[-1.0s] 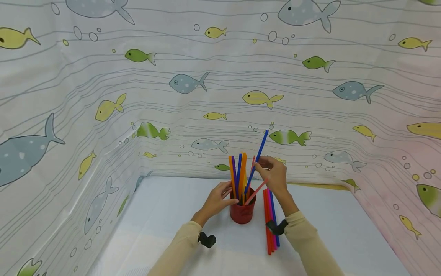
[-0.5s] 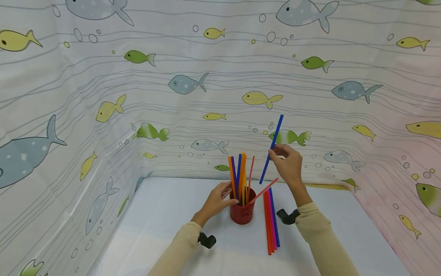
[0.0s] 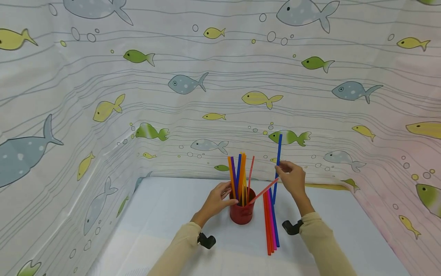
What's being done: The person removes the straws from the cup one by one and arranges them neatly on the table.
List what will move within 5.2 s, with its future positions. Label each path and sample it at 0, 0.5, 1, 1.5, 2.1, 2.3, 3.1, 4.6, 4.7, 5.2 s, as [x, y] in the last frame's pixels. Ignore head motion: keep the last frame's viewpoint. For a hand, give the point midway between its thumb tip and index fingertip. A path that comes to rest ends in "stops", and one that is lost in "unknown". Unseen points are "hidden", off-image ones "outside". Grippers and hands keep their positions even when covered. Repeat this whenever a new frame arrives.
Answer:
blue straw: [277, 169] [278, 192] [278, 206] [278, 213] stops
right hand: [274, 165] [274, 186] [274, 200] [273, 205] [273, 208] [273, 209] [263, 186] [237, 182] stops

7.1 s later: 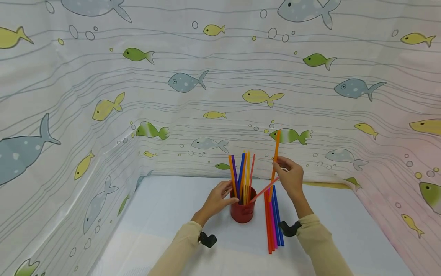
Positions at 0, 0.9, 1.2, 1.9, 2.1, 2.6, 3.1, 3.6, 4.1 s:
orange straw: [275, 163] [283, 196] [283, 204] [283, 210] stops
right hand: [271, 160] [279, 187] [279, 194] [278, 202] [278, 203] [278, 204] [277, 197] [267, 186] [252, 176]

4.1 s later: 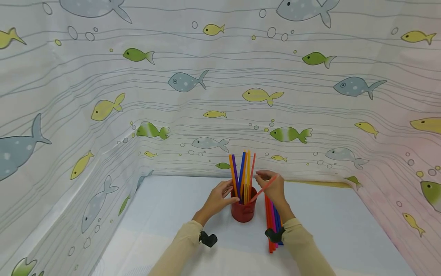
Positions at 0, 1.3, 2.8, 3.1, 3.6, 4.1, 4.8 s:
orange straw: [245, 176] [245, 176] [243, 173] [246, 167] [255, 157] [266, 159] [278, 176]
right hand: [252, 175] [236, 179] [237, 174] [241, 167] [250, 159] [262, 157] [273, 169]

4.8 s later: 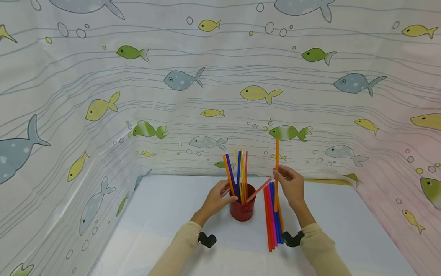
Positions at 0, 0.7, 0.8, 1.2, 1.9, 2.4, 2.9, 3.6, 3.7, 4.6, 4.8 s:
orange straw: [277, 176] [281, 192] [283, 195] [284, 203] [285, 210] [284, 212] stops
right hand: [272, 169] [277, 183] [278, 186] [279, 194] [279, 201] [278, 203] [279, 205] [269, 188] [265, 185] [238, 178] [236, 179]

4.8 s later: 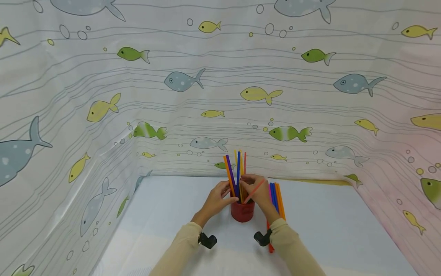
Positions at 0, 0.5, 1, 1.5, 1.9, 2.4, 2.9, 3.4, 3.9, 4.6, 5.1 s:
blue straw: [238, 176] [238, 176] [236, 176] [238, 176] [241, 173] [247, 167] [258, 160] [272, 155] [279, 166] [284, 182] [286, 195]
right hand: [236, 180] [234, 180] [232, 180] [233, 179] [236, 173] [244, 165] [255, 159] [269, 153] [275, 162] [281, 175] [282, 186]

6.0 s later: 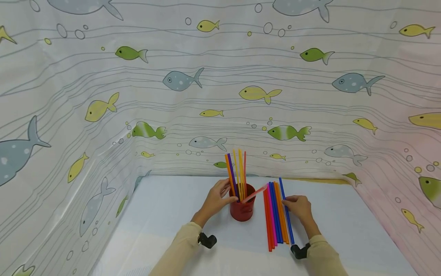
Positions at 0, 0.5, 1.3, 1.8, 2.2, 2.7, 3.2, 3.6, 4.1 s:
right hand: [282, 202] [282, 204] [283, 206] [280, 198] [270, 188] [254, 183] [241, 181] [235, 184] [233, 183]

